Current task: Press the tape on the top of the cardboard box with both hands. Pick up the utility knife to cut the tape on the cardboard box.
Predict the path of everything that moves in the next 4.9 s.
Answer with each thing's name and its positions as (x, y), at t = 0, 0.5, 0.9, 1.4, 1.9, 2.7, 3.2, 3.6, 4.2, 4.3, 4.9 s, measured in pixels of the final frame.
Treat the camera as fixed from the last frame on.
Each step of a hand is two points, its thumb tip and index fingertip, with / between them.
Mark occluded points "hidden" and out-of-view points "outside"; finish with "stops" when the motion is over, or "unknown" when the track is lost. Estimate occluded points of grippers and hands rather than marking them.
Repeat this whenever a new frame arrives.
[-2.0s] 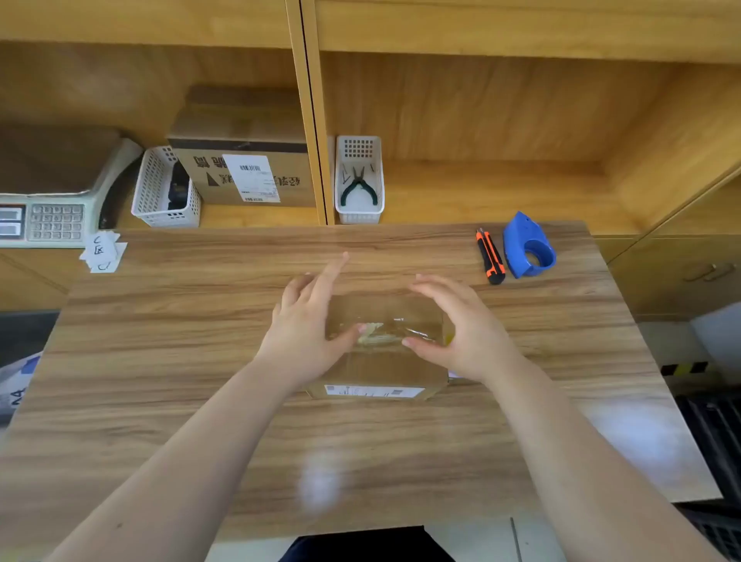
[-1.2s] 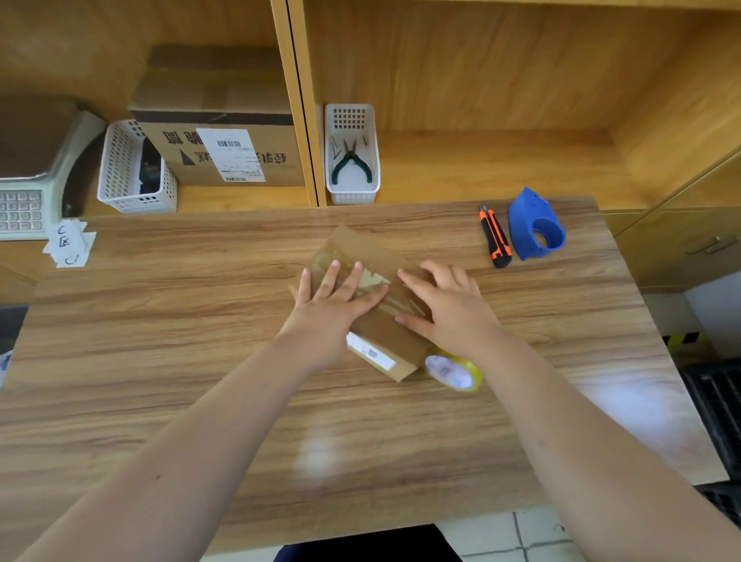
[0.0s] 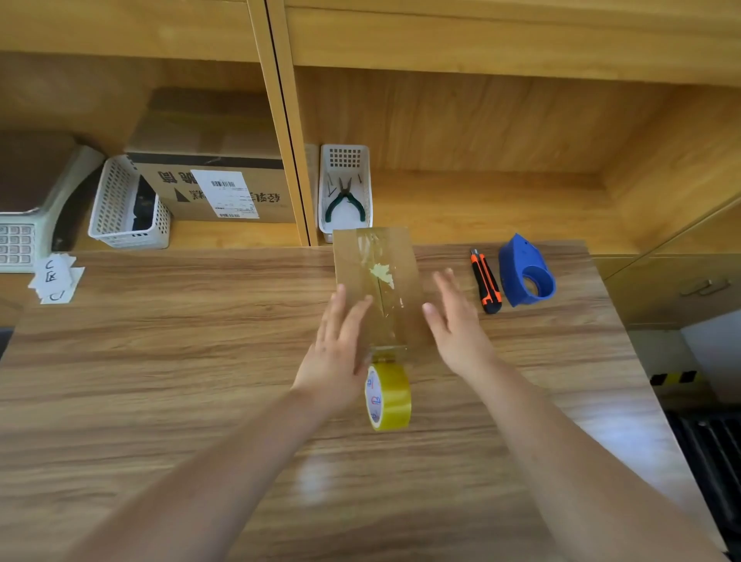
yellow tape roll: (388, 395) (395, 390) (394, 390) (394, 399) (396, 412) (400, 434) (396, 448) (394, 454) (387, 461) (383, 466) (357, 449)
orange and black utility knife: (485, 282) (485, 282) (485, 273) (473, 286) (465, 316) (489, 366) (467, 401) (467, 412) (458, 426) (454, 430) (428, 461)
left hand: (369, 355)/(375, 296) (380, 366)/(365, 375) (397, 391)/(392, 392) (399, 393)/(394, 395) (396, 404)/(391, 402) (397, 428)/(396, 418) (395, 437)/(392, 427) (390, 439)/(388, 429) (386, 453)/(385, 443) (377, 466)/(376, 452) (355, 473)/(366, 450)
right hand: (422, 305)/(435, 272) (484, 303)/(497, 297) (482, 293)/(504, 293) (469, 297)/(462, 294) (470, 338)/(459, 328) (489, 368)/(488, 371) (468, 395)/(501, 390) (469, 400)/(502, 395) (457, 413)/(477, 402) (454, 423)/(472, 414) (431, 449)/(446, 456)

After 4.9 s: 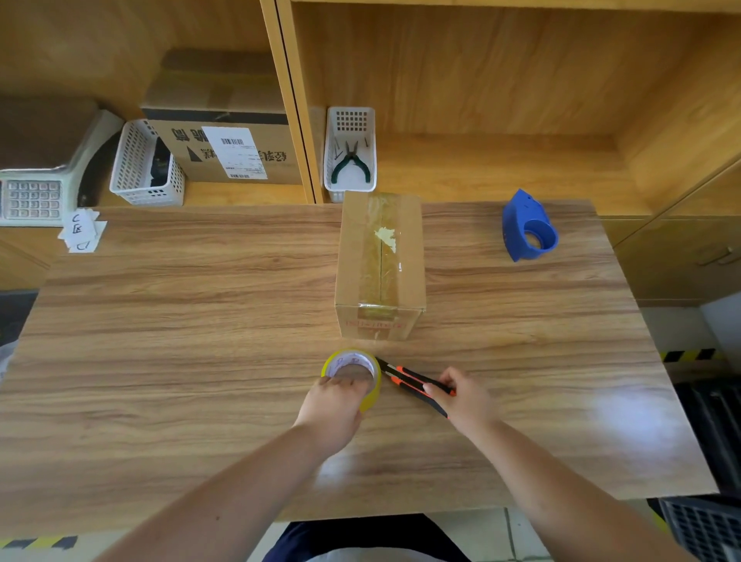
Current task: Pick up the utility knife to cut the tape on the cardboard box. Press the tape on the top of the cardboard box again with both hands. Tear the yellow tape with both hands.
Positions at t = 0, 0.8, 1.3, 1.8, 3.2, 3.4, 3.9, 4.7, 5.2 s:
orange and black utility knife: (417, 386) (417, 401) stops
left hand: (351, 401)/(362, 384) (347, 333)/(316, 270) (382, 312)/(371, 261) (373, 314)/(368, 257) (355, 318)/(352, 256) (327, 364)/(324, 322) (374, 400)/(375, 356) (353, 391)/(358, 342) (355, 390)/(351, 339)
right hand: (425, 386)/(438, 393) (408, 331)/(436, 271) (378, 311)/(384, 267) (381, 319)/(379, 263) (407, 318)/(399, 267) (401, 378)/(408, 341) (368, 402)/(373, 370) (365, 359)/(361, 346) (357, 354)/(364, 347)

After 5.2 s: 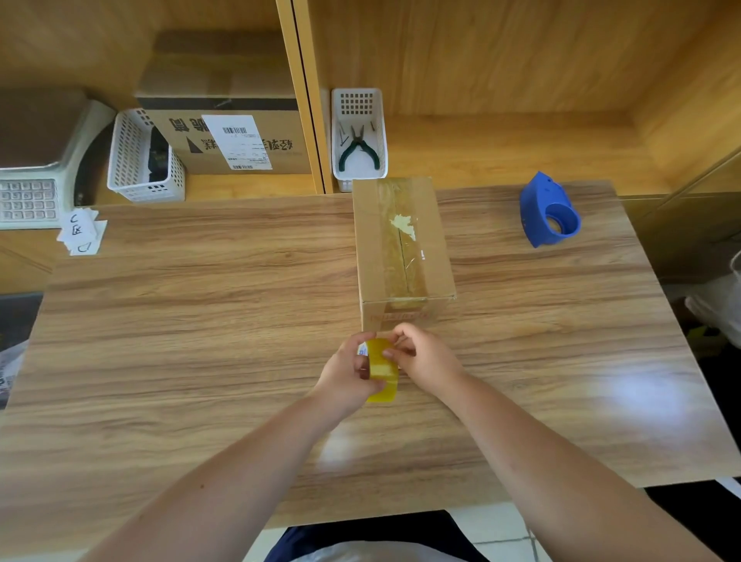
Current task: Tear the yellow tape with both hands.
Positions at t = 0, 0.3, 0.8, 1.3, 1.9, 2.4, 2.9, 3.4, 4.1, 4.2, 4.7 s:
yellow tape roll: (381, 370) (382, 372) (380, 373) (379, 374) (397, 365) (395, 364) (406, 378) (412, 398) (416, 410) (414, 419) (418, 393)
left hand: (385, 389)/(376, 337) (388, 394)/(377, 341) (385, 391)/(370, 341) (387, 392)/(372, 342) (402, 392)/(394, 339) (407, 391)/(406, 338) (412, 392)/(400, 336) (425, 387)/(405, 348) (421, 385)/(420, 359) (416, 384)/(417, 366) (420, 370)/(417, 341)
right hand: (383, 352)/(389, 345) (383, 355)/(391, 349) (379, 355)/(387, 350) (381, 357)/(384, 335) (403, 357)/(407, 350) (417, 337)/(413, 339) (421, 348)/(419, 358) (434, 346)/(435, 362) (423, 350)/(423, 344) (419, 351)/(420, 349) (427, 338)/(425, 336)

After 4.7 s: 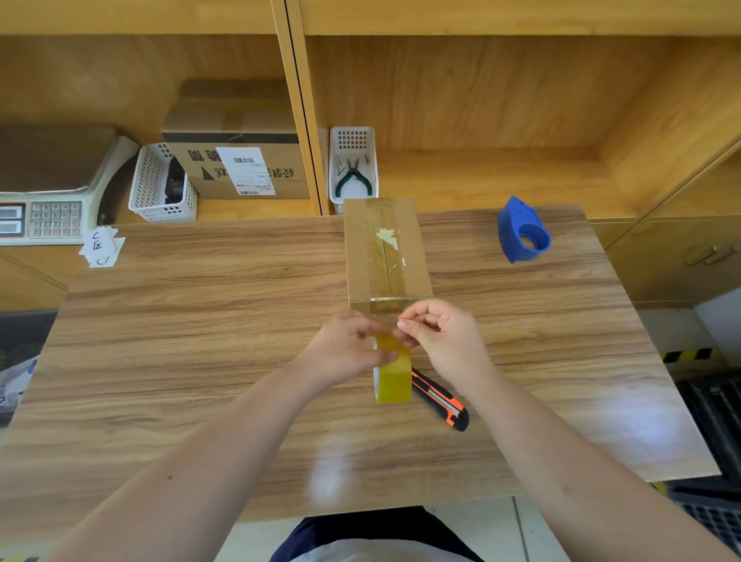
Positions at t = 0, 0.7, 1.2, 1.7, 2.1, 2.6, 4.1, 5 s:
yellow tape roll: (393, 370) (386, 377) (394, 364) (395, 348) (397, 339) (393, 342) (394, 347) (398, 343)
left hand: (397, 356)/(396, 332) (406, 346)/(400, 344) (403, 343)/(391, 325) (386, 301)/(389, 313) (390, 297)/(389, 309) (381, 291)/(387, 309) (393, 313)/(391, 317) (407, 312)/(398, 290)
right hand: (403, 326)/(401, 324) (402, 311)/(397, 309) (402, 302)/(401, 300) (404, 299)/(402, 294) (410, 302)/(400, 291) (396, 307)/(398, 278) (407, 311)/(406, 301) (408, 309)/(403, 301)

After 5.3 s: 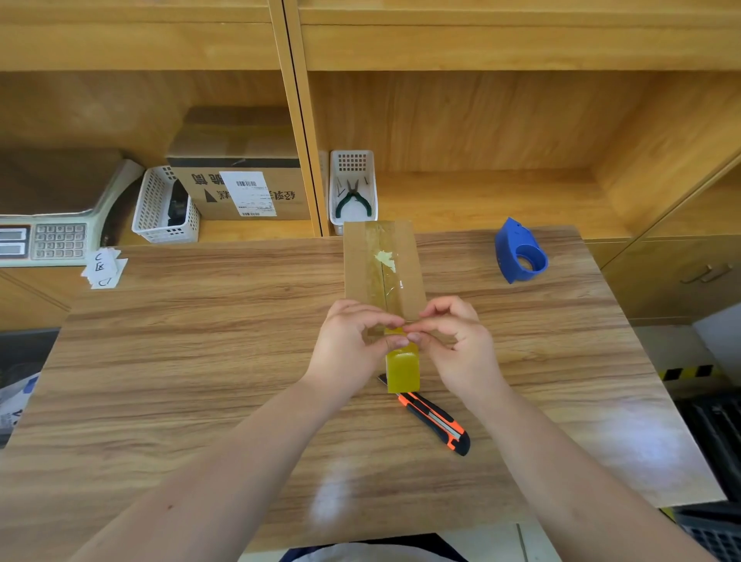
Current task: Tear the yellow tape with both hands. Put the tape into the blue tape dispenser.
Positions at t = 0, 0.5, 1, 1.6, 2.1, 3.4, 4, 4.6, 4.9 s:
yellow tape roll: (403, 362) (401, 364) (409, 350) (421, 330) (416, 340) (403, 316) (481, 288) (536, 275) (554, 255)
left hand: (407, 337)/(402, 321) (402, 335)/(397, 334) (417, 354)/(399, 306) (430, 343)/(412, 299) (419, 352)/(412, 306) (415, 315)/(409, 274) (508, 305)/(472, 220) (543, 303)/(574, 204) (558, 290)/(568, 195)
right hand: (408, 333)/(403, 326) (407, 336)/(406, 334) (417, 321)/(415, 316) (430, 296)/(426, 287) (427, 277)/(424, 274) (438, 272)/(427, 271) (498, 305)/(491, 257) (524, 310)/(523, 246) (544, 293)/(554, 235)

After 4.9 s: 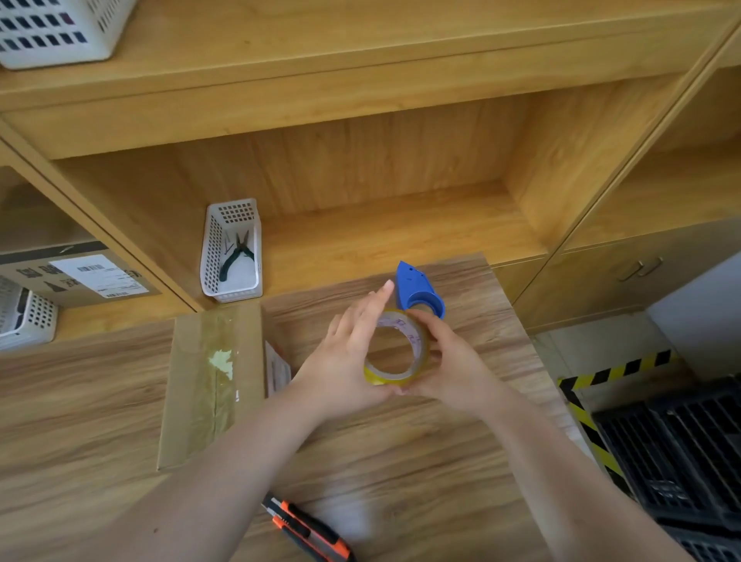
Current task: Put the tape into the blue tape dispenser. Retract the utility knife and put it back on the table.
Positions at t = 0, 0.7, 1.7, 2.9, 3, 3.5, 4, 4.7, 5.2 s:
yellow tape roll: (395, 348) (430, 283) (468, 281) (473, 297) stops
left hand: (405, 391)/(387, 280) (418, 305)/(400, 263) (445, 277)/(449, 277) (463, 288)/(453, 279) (460, 287)/(452, 277) (444, 290)/(437, 277) (411, 305)/(407, 286) (341, 392)/(345, 360) (291, 477)/(303, 435)
right hand: (393, 394)/(401, 315) (426, 313)/(452, 256) (463, 296)/(489, 258) (468, 312)/(504, 277) (470, 313)/(499, 278) (466, 315)/(479, 281) (443, 330)/(443, 299) (376, 418)/(378, 384) (333, 489)/(334, 454)

